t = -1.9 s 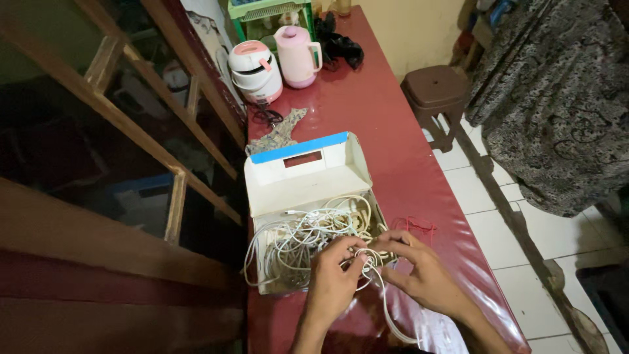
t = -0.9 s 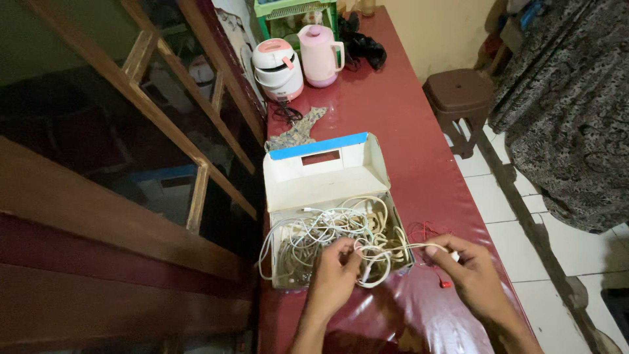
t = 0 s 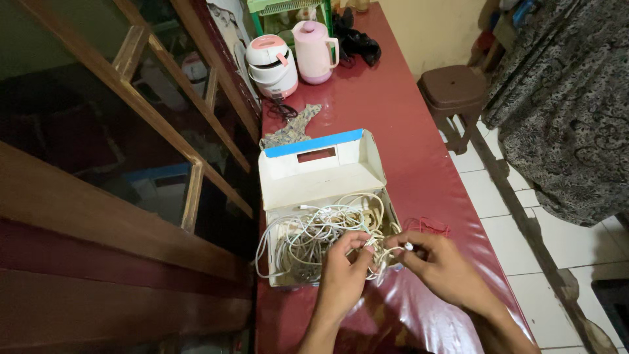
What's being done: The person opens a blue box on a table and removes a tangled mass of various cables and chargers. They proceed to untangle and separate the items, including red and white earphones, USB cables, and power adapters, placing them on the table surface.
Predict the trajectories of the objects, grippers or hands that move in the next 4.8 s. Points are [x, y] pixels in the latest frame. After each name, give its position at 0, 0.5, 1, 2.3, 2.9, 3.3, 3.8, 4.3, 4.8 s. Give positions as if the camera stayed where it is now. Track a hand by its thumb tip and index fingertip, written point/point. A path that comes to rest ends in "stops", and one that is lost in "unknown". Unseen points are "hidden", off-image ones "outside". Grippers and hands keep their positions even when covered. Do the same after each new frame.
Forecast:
white earphones: [381, 256] [384, 253] [379, 267] [372, 264] [371, 261] [370, 236] [376, 234] [386, 255] [446, 229]
left hand: [371, 248]/[372, 239] [381, 254]/[386, 243] [372, 251]/[375, 238] [364, 245]/[372, 237] [358, 248]/[365, 240] [317, 230]/[319, 218] [310, 222]/[321, 215] [363, 233]/[375, 224] [383, 226]/[389, 223]
right hand: [398, 253]/[388, 246] [399, 238]/[387, 232] [387, 257]/[385, 254] [392, 250]/[371, 244] [405, 245]/[393, 248] [455, 228]/[439, 242] [467, 233]/[458, 210] [387, 260]/[385, 258] [530, 220]/[504, 230]

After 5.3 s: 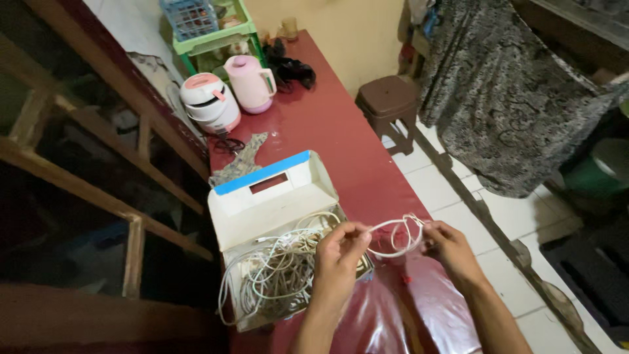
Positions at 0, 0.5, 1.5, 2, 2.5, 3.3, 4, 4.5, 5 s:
white earphones: [396, 236] [396, 219] [387, 226] [390, 260] stops
white USB cable: [287, 246] [287, 246] [287, 246] [287, 246] [299, 240] [298, 222] [364, 201] [428, 185] [374, 230]
mint green USB cable: hidden hidden [310, 260] [310, 260] [310, 260] [297, 264] [340, 251] [261, 280] [312, 243]
left hand: [369, 236]/[371, 234] [401, 221]/[400, 223] [361, 276]/[358, 269] [303, 269]/[297, 264] [302, 270]/[297, 261] [287, 255]/[257, 238] [330, 267]/[336, 264] [204, 271]/[216, 275] [360, 242]/[330, 223]
right hand: [428, 225]/[419, 231] [404, 237]/[403, 219] [405, 240]/[398, 226] [357, 251]/[351, 238] [311, 247]/[308, 226] [321, 218]/[312, 209] [365, 217]/[359, 206] [431, 198]/[422, 199] [391, 241]/[390, 233]

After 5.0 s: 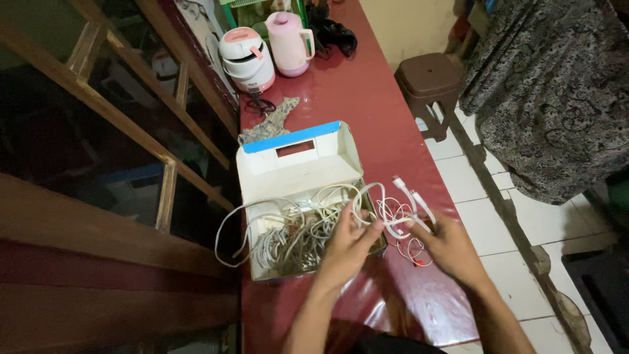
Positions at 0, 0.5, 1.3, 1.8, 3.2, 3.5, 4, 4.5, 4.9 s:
white USB cable: [393, 210] [407, 214] [405, 203] [387, 219] [390, 237] stops
mint green USB cable: [329, 205] [329, 205] [329, 205] [329, 205] [312, 170] [338, 158] [471, 114] [383, 226] [437, 221]
left hand: [377, 220]/[349, 198] [323, 191]/[328, 182] [399, 229]/[399, 223] [309, 233]/[301, 221] [313, 232]/[279, 210] [365, 224]/[362, 206] [312, 202]/[313, 206] [391, 220]/[382, 223] [395, 226]/[408, 219]
right hand: [408, 224]/[408, 216] [502, 201]/[498, 211] [417, 213]/[424, 218] [391, 212]/[395, 199] [345, 154]/[341, 170] [390, 129]/[367, 145] [593, 116]/[571, 127] [399, 235]/[390, 217] [455, 227]/[448, 218]

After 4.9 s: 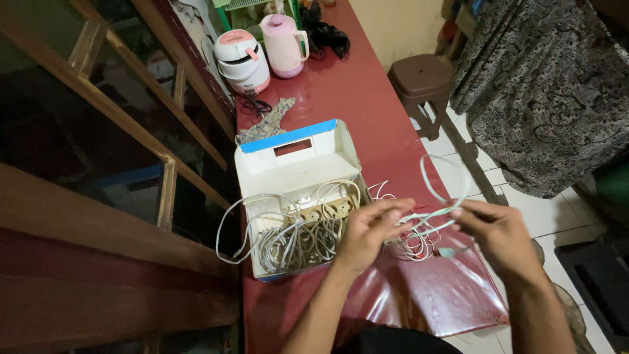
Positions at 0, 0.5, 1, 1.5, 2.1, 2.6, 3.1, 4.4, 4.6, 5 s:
mint green USB cable: [437, 208] [421, 215] [399, 214] [417, 212] stops
white and blue power adapter: [304, 200] [304, 200] [304, 200] [304, 200] hidden hidden [314, 189] [388, 247] stops
left hand: [398, 213]/[410, 205] [339, 222]/[347, 219] [285, 239]/[282, 231] [303, 242]/[291, 234] [310, 203]/[313, 198] [302, 200]/[305, 195] [306, 186]/[308, 185] [312, 214]/[313, 205] [305, 201]/[305, 193] [294, 203]/[296, 203]
right hand: [455, 214]/[448, 205] [436, 202]/[431, 196] [401, 208]/[404, 193] [323, 247]/[318, 223] [325, 240]/[319, 223] [328, 236]/[323, 222] [334, 228]/[334, 214] [387, 251]/[390, 238] [388, 258]/[391, 238] [412, 260]/[405, 234]

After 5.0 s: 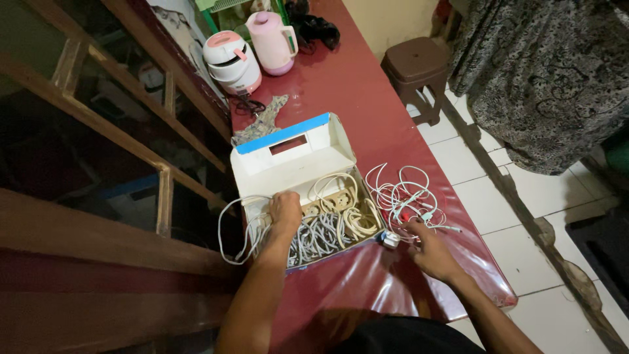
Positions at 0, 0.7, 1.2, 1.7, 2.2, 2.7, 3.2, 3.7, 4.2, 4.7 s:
white power adapter: hidden [374, 226] [405, 246] stops
beige power strip with cord: [327, 204] [327, 204] [327, 204] [327, 204] [327, 204] [331, 202] [345, 200] [346, 196] [396, 188] [342, 200]
left hand: [293, 201]/[296, 202] [364, 217]/[372, 211] [398, 244]/[400, 236] [333, 234]/[330, 225] [342, 236]/[339, 225] [345, 234]/[324, 206] [357, 232]/[335, 188] [343, 204]/[326, 176] [381, 191]/[383, 134] [340, 204]/[323, 197]
right hand: [412, 251]/[404, 226] [393, 246]/[396, 216] [414, 253]/[410, 236] [419, 248]/[412, 231] [357, 235]/[359, 227] [362, 209]/[361, 212] [395, 184]/[386, 197] [401, 177]/[385, 179] [418, 182]/[413, 151] [479, 181]/[480, 154]

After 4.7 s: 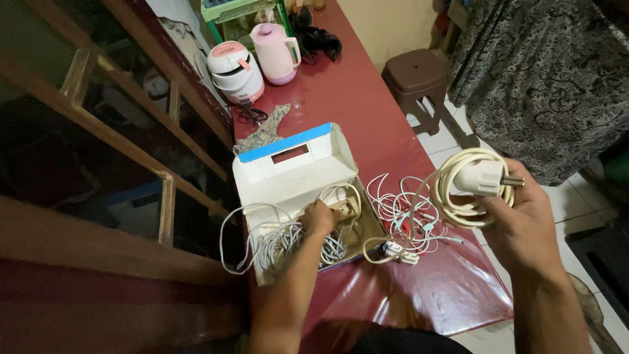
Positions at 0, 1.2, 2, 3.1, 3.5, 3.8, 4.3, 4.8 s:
beige power strip with cord: [342, 209] [339, 160] [426, 185] [418, 53] [406, 129] [392, 152] [371, 165] [373, 168]
left hand: [339, 213]/[322, 206] [336, 180]/[319, 157] [429, 224]/[435, 221] [397, 137]/[397, 128] [403, 161]/[411, 145] [398, 179]/[396, 158] [403, 215]/[381, 181] [409, 225]/[384, 193]
right hand: [479, 193]/[480, 167] [452, 190]/[440, 173] [488, 196]/[442, 204] [454, 72]/[416, 79] [429, 139]/[405, 144] [410, 164]/[399, 168] [389, 187]/[385, 163] [385, 187]/[389, 178]

